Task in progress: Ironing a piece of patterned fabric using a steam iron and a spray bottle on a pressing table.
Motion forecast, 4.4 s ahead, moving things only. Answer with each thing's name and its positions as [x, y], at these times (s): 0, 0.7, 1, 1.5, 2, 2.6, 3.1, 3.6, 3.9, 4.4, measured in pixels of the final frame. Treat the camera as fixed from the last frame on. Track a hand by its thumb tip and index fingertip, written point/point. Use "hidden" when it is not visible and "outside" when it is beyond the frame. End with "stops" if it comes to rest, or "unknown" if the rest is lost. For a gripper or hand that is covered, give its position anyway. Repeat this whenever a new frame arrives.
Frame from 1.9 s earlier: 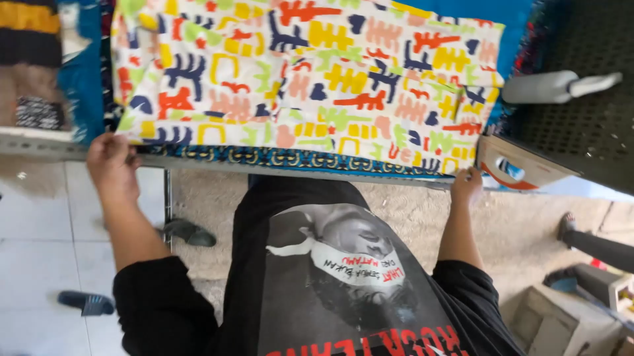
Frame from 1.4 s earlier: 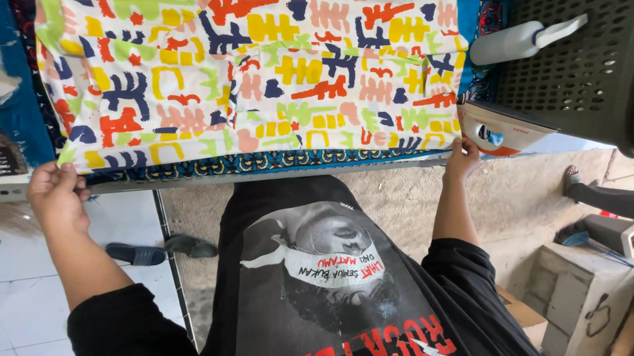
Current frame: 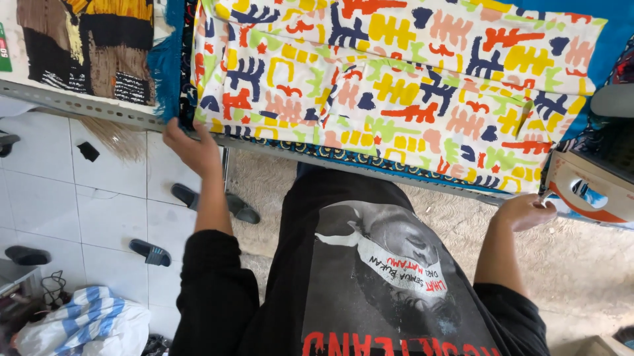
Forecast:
white and orange iron: [592, 190] [592, 190] [592, 190] [592, 190] [592, 190] [592, 190] [592, 190] [607, 189] [544, 188] [397, 141]
left hand: [192, 123]/[174, 119] [228, 134]/[213, 114] [244, 131]/[220, 112] [344, 165]/[360, 146] [371, 153]/[370, 137] [385, 150]/[392, 127] [365, 163]/[369, 137] [385, 169]/[391, 145] [384, 167]/[392, 143] [373, 137]/[375, 111]
right hand: [540, 199]/[548, 201] [462, 176]/[479, 159] [473, 170]/[503, 158] [438, 179]/[450, 158] [462, 170]/[474, 158] [477, 152]/[492, 131] [508, 187]/[522, 174] [589, 193]/[629, 205] [550, 201]/[561, 194] [399, 148]/[411, 141]

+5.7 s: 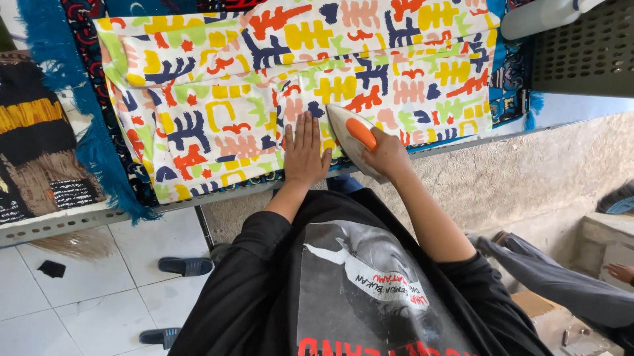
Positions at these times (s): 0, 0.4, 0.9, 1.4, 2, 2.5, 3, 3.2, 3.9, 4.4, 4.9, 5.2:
white and orange iron: [357, 140] [351, 138] [451, 121] [369, 144] [439, 137] [448, 133] [452, 134] [464, 110] [404, 128] [463, 87] [398, 126] [354, 122]
left hand: [330, 147]/[316, 119] [331, 147]/[318, 118] [332, 148]/[320, 117] [340, 157]/[345, 131] [351, 171]/[357, 144] [349, 164]/[349, 134] [347, 161]/[347, 133] [346, 161]/[348, 133] [344, 159]/[348, 130] [343, 161]/[334, 127] [327, 143]/[317, 117] [327, 144]/[315, 117]
right hand: [363, 154]/[367, 138] [356, 149]/[361, 135] [457, 127]/[462, 119] [370, 159]/[376, 148] [439, 144]/[439, 136] [441, 142]/[446, 133] [447, 151]/[448, 137] [460, 118]/[464, 109] [403, 141]/[404, 131] [463, 88]/[469, 86] [397, 136]/[398, 132] [357, 131]/[360, 122]

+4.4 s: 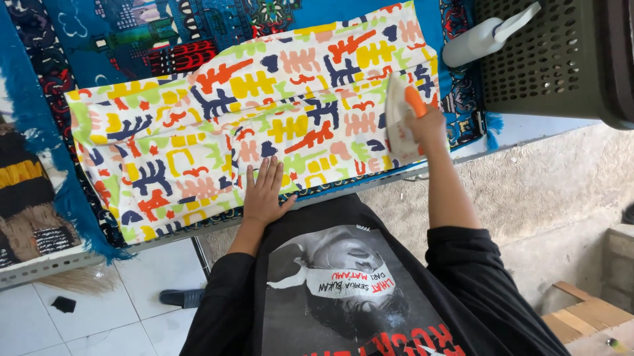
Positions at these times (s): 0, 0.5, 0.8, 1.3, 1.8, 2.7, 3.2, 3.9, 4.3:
white and orange iron: [406, 117] [347, 157] [300, 157] [285, 158] [302, 191] [169, 233] [154, 239] [160, 236] [156, 247]
left hand: [297, 194]/[284, 163] [279, 178]/[267, 155] [277, 180]/[265, 156] [219, 217]/[199, 198] [163, 236]/[145, 220] [133, 240]/[128, 239] [128, 240]/[133, 240] [116, 253]/[129, 256] [120, 249]/[137, 247]
right hand: [407, 117]/[416, 114] [347, 167]/[351, 162] [303, 166]/[309, 157] [286, 169]/[293, 159] [309, 201]/[317, 193] [177, 239]/[182, 227] [164, 249]/[171, 237] [172, 246]/[176, 235] [163, 264]/[167, 250]

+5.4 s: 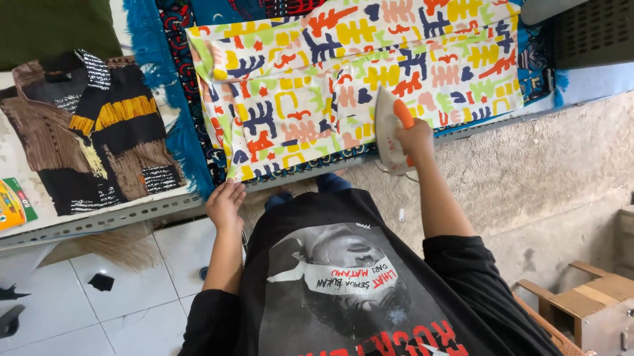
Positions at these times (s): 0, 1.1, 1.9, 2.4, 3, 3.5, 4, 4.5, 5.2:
white fabric with colorful pattern: [359, 81] [361, 78] [383, 71] [383, 71] [383, 71] [367, 74] [366, 68] [373, 74] [370, 81]
white and orange iron: [394, 131] [468, 102] [590, 55] [586, 80] [599, 69] stops
left hand: [232, 177]/[231, 180] [238, 175]/[228, 187] [299, 152]/[271, 153] [339, 146]/[317, 132] [319, 122]/[303, 113] [272, 55]/[264, 31] [259, 43]/[259, 33] [277, 100]/[275, 90] [293, 112]/[282, 106]
right hand: [400, 131]/[405, 129] [460, 109]/[466, 103] [578, 69]/[586, 62] [558, 94]/[568, 90] [522, 121]/[535, 121] outside outside [516, 50]/[515, 41] [520, 71]/[518, 65]

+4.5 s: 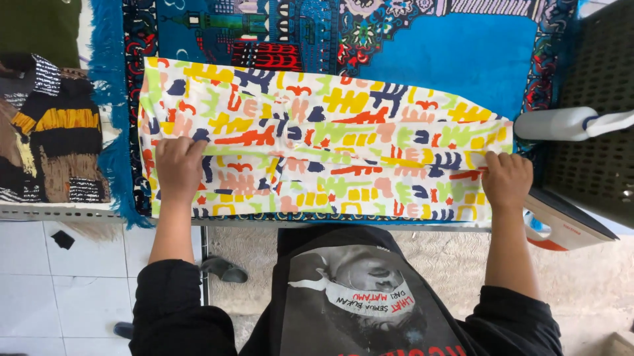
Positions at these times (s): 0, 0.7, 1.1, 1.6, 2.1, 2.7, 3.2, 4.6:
white fabric with colorful pattern: [322, 146] [320, 151] [313, 152] [311, 152] [327, 143] [327, 143] [321, 147] [302, 152]
left hand: [206, 149]/[204, 141] [220, 165]/[212, 155] [268, 141]/[269, 136] [286, 149]/[280, 136] [259, 124]/[244, 99] [244, 165]/[226, 143] [191, 193]/[160, 186] [445, 108]/[433, 90]
right hand: [489, 164]/[489, 154] [488, 187]/[488, 179] [495, 116]/[500, 101] [488, 116]/[505, 102] [457, 133]/[483, 116] [469, 159]/[488, 145] [475, 161]/[505, 164] [429, 187]/[435, 182]

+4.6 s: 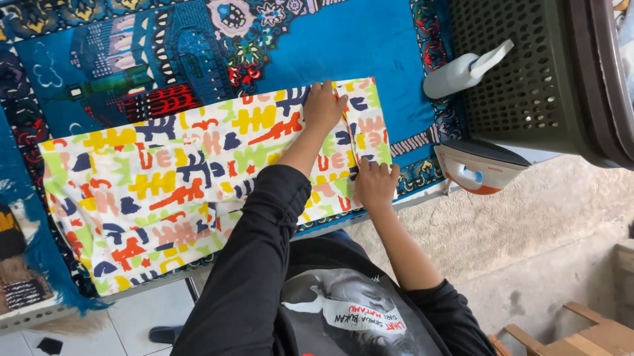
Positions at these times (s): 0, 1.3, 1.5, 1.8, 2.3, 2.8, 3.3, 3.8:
white fabric with colorful pattern: [226, 183] [196, 183] [191, 177] [193, 170] [189, 176] stops
left hand: [346, 97]/[330, 84] [216, 123]/[210, 111] [207, 118]/[203, 109] [201, 115]/[196, 103] [236, 154]/[231, 128] [243, 171]/[233, 166] [224, 165]/[220, 154] [239, 132]/[223, 108]
right hand: [362, 174]/[365, 167] [236, 207]/[234, 193] [221, 206]/[227, 191] [215, 230]/[219, 205] [298, 194]/[314, 173] [301, 154]/[312, 131] [298, 153]/[308, 127] [276, 116]/[277, 90]

